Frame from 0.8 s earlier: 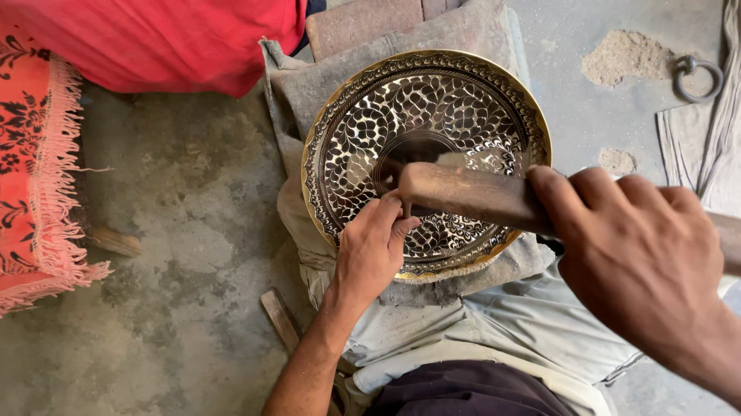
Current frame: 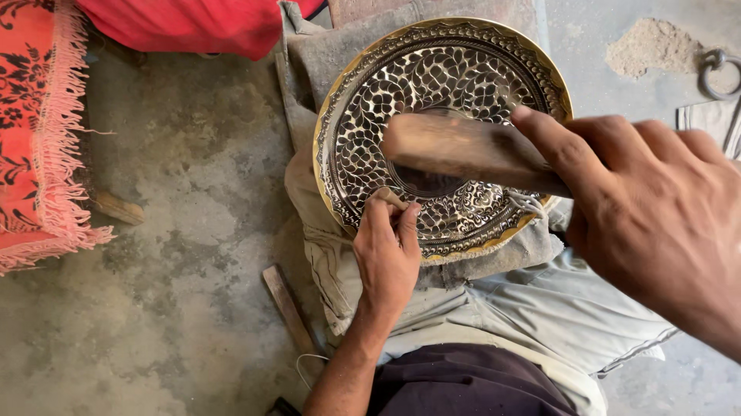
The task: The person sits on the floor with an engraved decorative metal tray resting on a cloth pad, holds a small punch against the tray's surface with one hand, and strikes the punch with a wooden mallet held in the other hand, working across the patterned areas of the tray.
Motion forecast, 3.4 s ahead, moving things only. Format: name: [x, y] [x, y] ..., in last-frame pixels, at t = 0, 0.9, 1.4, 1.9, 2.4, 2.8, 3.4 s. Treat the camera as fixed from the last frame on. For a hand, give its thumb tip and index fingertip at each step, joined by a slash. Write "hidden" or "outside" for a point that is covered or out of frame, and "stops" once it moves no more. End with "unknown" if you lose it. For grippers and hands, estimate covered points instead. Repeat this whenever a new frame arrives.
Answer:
wooden mallet: [533, 158] [501, 161] [512, 167] [524, 174] [509, 179] [543, 141] [521, 213]
small metal punch: [393, 200] [398, 208] [401, 210] [400, 205] [399, 201] [404, 192] [334, 217]
left hand: [418, 205]/[398, 198] [417, 207]/[398, 207] [417, 210]/[401, 204] [419, 209]/[402, 206] [418, 210]/[402, 206] [419, 204]/[404, 188] [366, 222]/[348, 217]
right hand: [576, 195]/[540, 112] [534, 168]/[490, 132] [521, 166]/[493, 119] [545, 175]/[505, 125] [565, 207]/[517, 136] [573, 170]/[531, 113] [577, 237]/[553, 183]

